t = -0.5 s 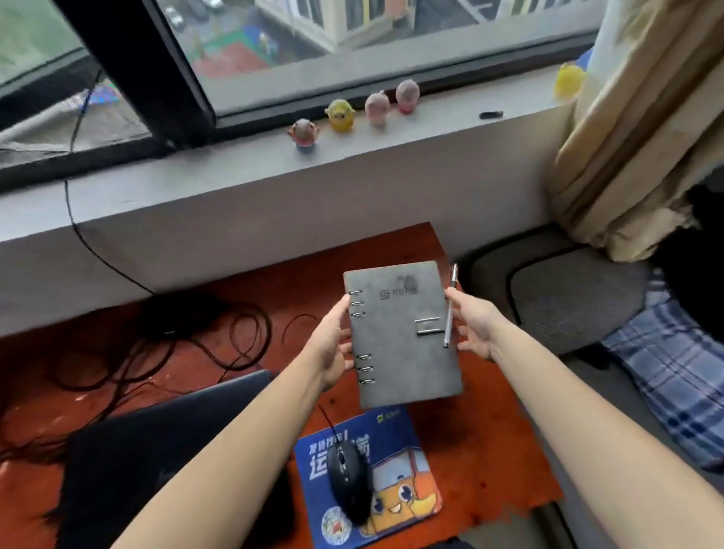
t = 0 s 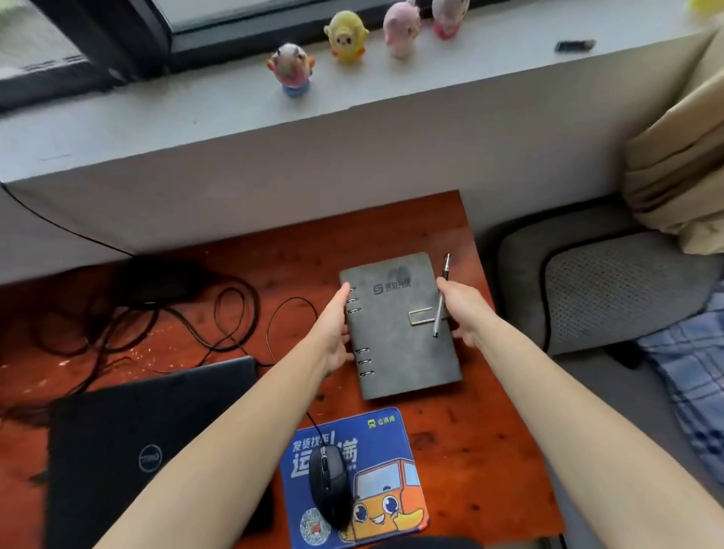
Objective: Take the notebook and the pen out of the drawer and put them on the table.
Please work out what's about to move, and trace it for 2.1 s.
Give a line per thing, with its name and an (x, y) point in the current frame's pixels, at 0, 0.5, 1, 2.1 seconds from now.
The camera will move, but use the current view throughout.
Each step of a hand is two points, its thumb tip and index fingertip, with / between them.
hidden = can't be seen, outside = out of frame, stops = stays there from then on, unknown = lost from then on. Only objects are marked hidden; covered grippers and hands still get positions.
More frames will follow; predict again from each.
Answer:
silver and black pen: (441, 297) (437, 315) (323, 377) (330, 366)
left hand: (352, 283)/(372, 303) (307, 296)/(326, 304) (240, 433)/(223, 391) (243, 465)/(236, 410)
right hand: (437, 278)/(429, 285) (429, 299)/(421, 310) (323, 368)/(329, 359) (330, 390)/(335, 383)

